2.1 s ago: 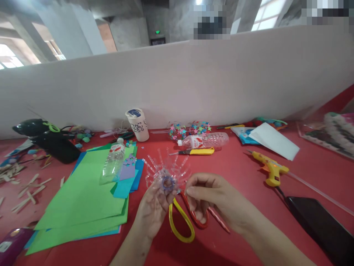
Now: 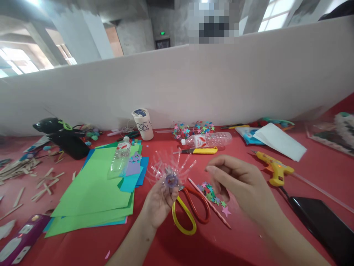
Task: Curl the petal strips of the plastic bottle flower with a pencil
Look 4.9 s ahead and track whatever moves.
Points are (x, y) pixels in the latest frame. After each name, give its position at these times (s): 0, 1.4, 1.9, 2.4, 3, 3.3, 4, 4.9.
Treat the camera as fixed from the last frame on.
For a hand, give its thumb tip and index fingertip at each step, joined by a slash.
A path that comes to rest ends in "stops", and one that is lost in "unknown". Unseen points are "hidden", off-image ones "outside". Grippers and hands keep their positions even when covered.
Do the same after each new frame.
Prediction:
right hand: (208, 166)/(209, 175) (212, 166)/(209, 167) (190, 182)/(187, 183) (190, 186)/(195, 189) (189, 187)/(194, 186) (201, 185)/(201, 188) (188, 187)/(191, 190) (193, 184)/(199, 186)

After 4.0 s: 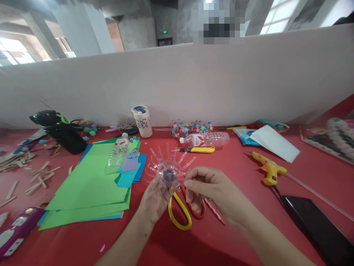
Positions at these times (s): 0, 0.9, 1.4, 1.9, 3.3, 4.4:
right hand: (185, 181)/(188, 185) (190, 178)/(196, 181) (185, 186)/(186, 185) (187, 189)/(186, 189) (191, 179)/(194, 185) (190, 178)/(192, 182)

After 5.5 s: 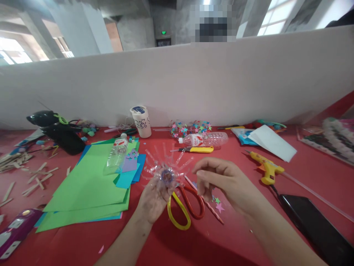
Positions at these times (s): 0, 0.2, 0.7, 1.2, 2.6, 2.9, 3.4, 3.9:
left hand: (163, 176)/(166, 169) (163, 177)/(166, 169) (163, 175)/(167, 168) (164, 175)/(168, 170) (165, 177)/(169, 169) (166, 177)/(170, 171) (171, 183)/(172, 175) (167, 176)/(170, 173)
right hand: (197, 173)/(196, 174) (197, 177)/(197, 178) (191, 175)/(189, 175) (192, 175)/(192, 180) (193, 178)/(194, 181) (193, 180)/(195, 181) (195, 182)/(197, 180) (202, 172)/(200, 172)

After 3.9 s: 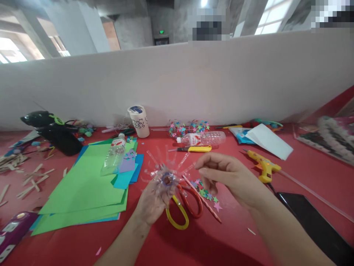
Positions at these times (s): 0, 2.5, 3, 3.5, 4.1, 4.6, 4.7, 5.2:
clear plastic bottle flower: (166, 177) (168, 175) (169, 174) (168, 158) (169, 158) (173, 161) (176, 162) (170, 160)
left hand: (164, 175)/(167, 172) (164, 177)/(168, 167) (163, 177)/(168, 171) (163, 160)/(168, 155) (164, 158)/(168, 153) (167, 161)/(169, 158) (169, 162)/(170, 160) (163, 159)/(167, 156)

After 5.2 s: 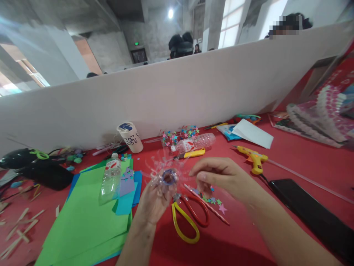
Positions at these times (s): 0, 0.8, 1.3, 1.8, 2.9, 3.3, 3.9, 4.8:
right hand: (196, 177)/(192, 178) (194, 178)/(196, 176) (209, 169)/(206, 168) (192, 180)/(190, 177) (200, 185)/(200, 179) (200, 181)/(201, 179) (192, 185)/(189, 179) (195, 173)/(190, 169)

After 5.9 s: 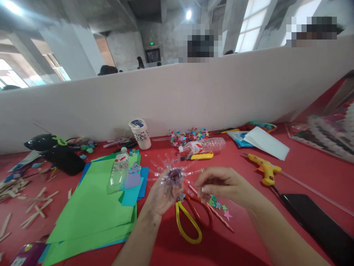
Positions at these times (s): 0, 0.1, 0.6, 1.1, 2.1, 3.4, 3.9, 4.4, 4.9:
right hand: (201, 188)/(198, 187) (201, 188)/(198, 187) (199, 186)/(203, 187) (198, 185)/(202, 187) (201, 189)/(202, 182) (197, 187)/(198, 178) (199, 183)/(191, 178) (195, 185)/(197, 188) (200, 188)/(195, 181)

